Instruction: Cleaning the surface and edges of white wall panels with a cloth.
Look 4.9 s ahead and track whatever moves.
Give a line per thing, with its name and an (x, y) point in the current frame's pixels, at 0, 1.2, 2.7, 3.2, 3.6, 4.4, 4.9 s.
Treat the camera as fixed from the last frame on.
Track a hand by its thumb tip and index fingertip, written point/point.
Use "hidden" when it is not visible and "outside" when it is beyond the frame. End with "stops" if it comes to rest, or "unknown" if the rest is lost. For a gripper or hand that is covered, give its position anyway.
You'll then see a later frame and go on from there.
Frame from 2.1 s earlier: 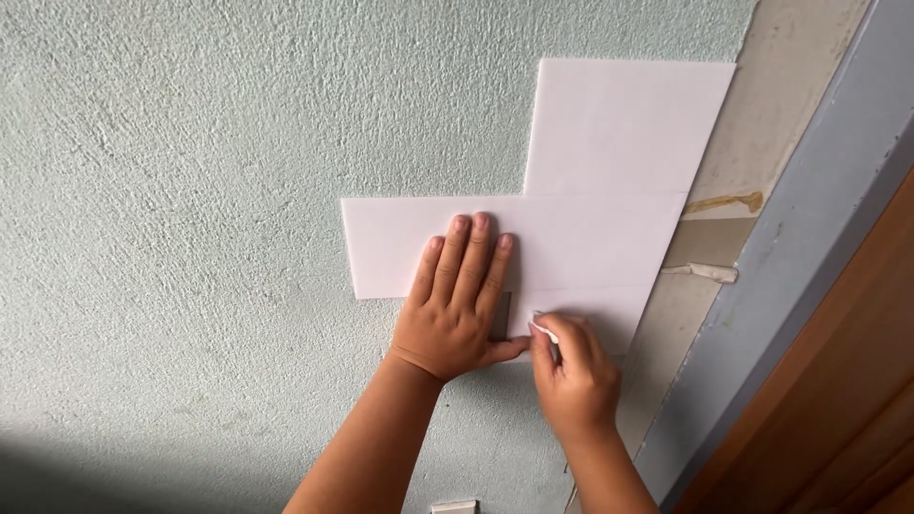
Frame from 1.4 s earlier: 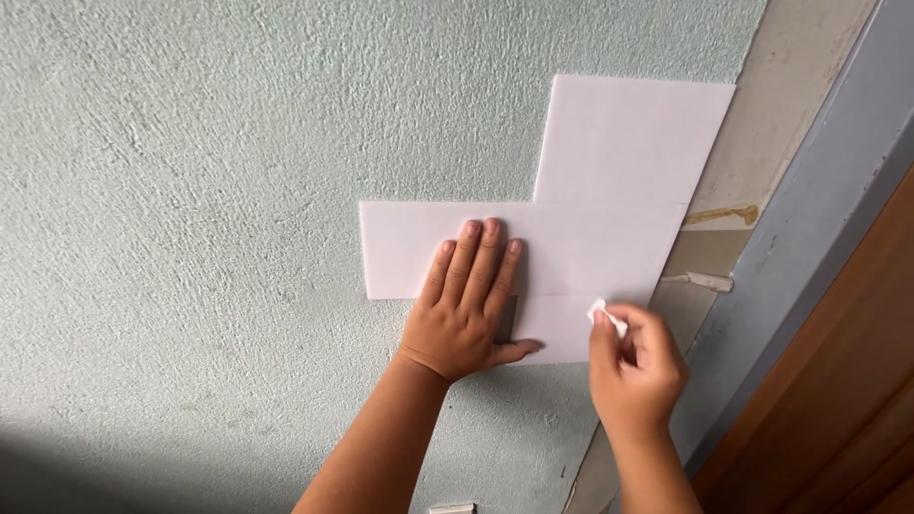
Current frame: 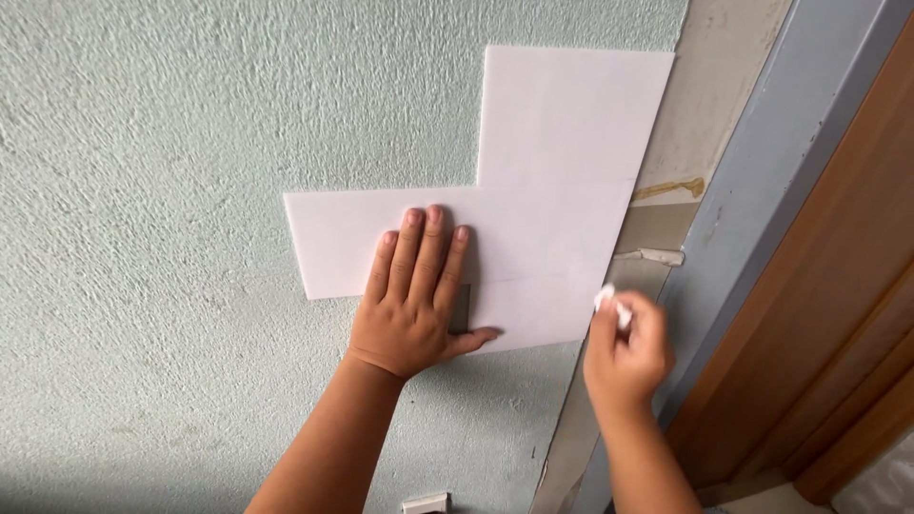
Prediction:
small crumpled white cloth: (611, 303) (610, 266) (583, 287) (482, 305) (531, 298) (483, 301) (483, 340)
left hand: (506, 323)/(462, 230) (501, 319)/(464, 230) (483, 324)/(459, 237) (478, 327)/(462, 239) (492, 360)/(461, 242) (488, 356)/(463, 242) (487, 373)/(462, 243)
right hand: (605, 307)/(613, 303) (602, 273)/(611, 268) (575, 286)/(583, 288) (482, 302)/(480, 305) (528, 310)/(546, 289) (484, 315)/(488, 308) (487, 356)/(483, 334)

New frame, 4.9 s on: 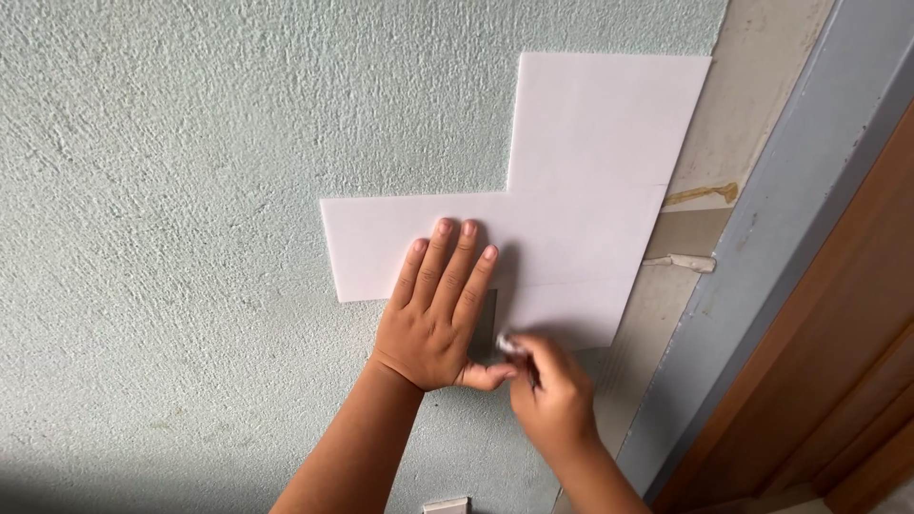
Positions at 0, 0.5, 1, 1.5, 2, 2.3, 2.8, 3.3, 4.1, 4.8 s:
small crumpled white cloth: (508, 346) (512, 381) (563, 293) (550, 212) (503, 188) (589, 146) (583, 219) (586, 215) (590, 224) (582, 219)
left hand: (516, 381)/(491, 247) (515, 374)/(488, 250) (513, 368)/(486, 251) (496, 326)/(488, 251) (495, 315)/(482, 245) (504, 324)/(488, 252) (531, 274)/(514, 198) (576, 264)/(524, 185) (583, 230)/(571, 163) (601, 269)/(555, 175)
right hand: (513, 362)/(509, 340) (513, 378)/(502, 377) (569, 300)/(576, 285) (542, 212)/(549, 207) (502, 188)/(503, 180) (566, 178)/(576, 155) (575, 221)/(574, 218) (567, 224)/(585, 210) (593, 220)/(590, 220) (578, 225)/(589, 209)

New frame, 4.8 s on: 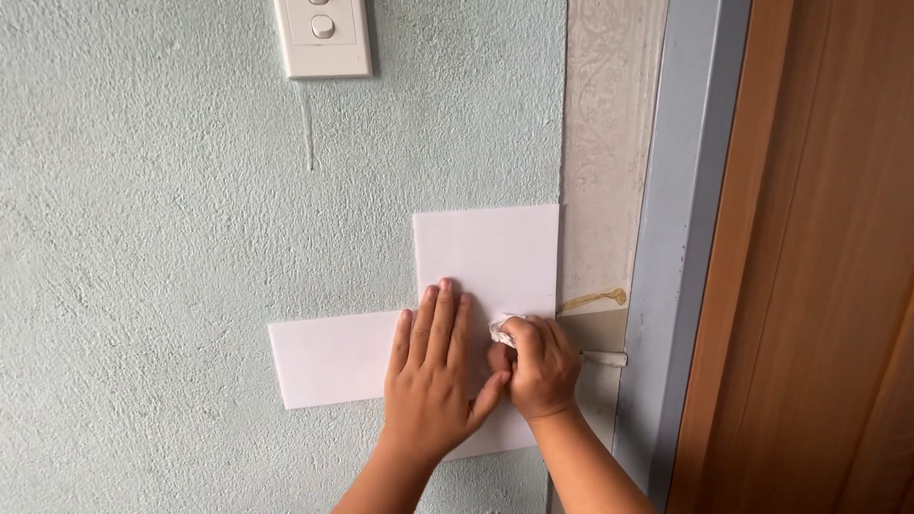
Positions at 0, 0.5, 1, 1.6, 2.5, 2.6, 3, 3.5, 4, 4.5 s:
left hand: (510, 370)/(467, 296) (497, 362)/(443, 288) (492, 384)/(445, 301) (507, 388)/(470, 303) (480, 382)/(430, 306) (479, 380)/(425, 295) (466, 395)/(419, 308) (476, 386)/(443, 308) (484, 400)/(445, 316) (436, 370)/(434, 303)

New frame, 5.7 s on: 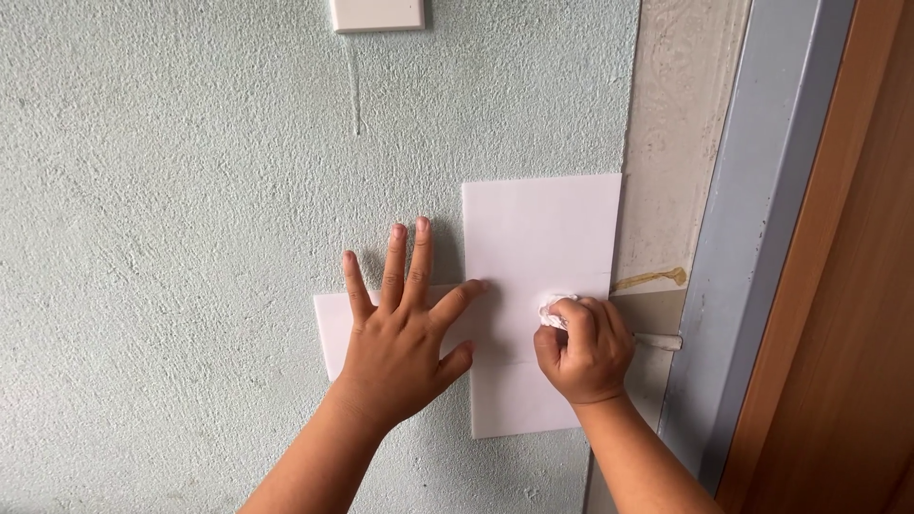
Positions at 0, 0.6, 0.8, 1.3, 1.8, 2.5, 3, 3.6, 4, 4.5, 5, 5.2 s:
left hand: (472, 341)/(477, 278) (462, 344)/(461, 283) (456, 367)/(467, 305) (485, 322)/(482, 263) (484, 259)/(470, 177) (478, 276)/(446, 155) (458, 255)/(428, 174) (474, 243)/(454, 158) (528, 244)/(490, 175) (576, 311)/(551, 227) (534, 283)/(491, 196) (529, 284)/(491, 191)
right hand: (558, 319)/(556, 303) (561, 319)/(556, 304) (560, 317)/(556, 303) (561, 318)/(556, 303) (559, 318)/(555, 305) (560, 317)/(556, 304) (562, 320)/(560, 307) (556, 316)/(555, 305) (559, 313)/(556, 297) (569, 304)/(561, 307) (558, 312)/(560, 300) (560, 315)/(560, 298)

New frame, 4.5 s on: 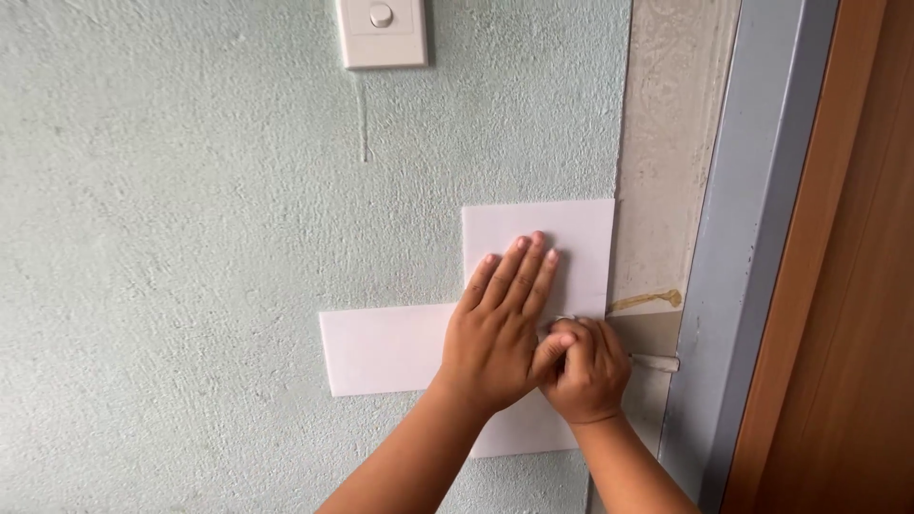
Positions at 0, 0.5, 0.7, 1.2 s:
left hand: (570, 332)/(546, 251) (531, 305)/(489, 222) (526, 306)/(489, 217) (578, 313)/(562, 231)

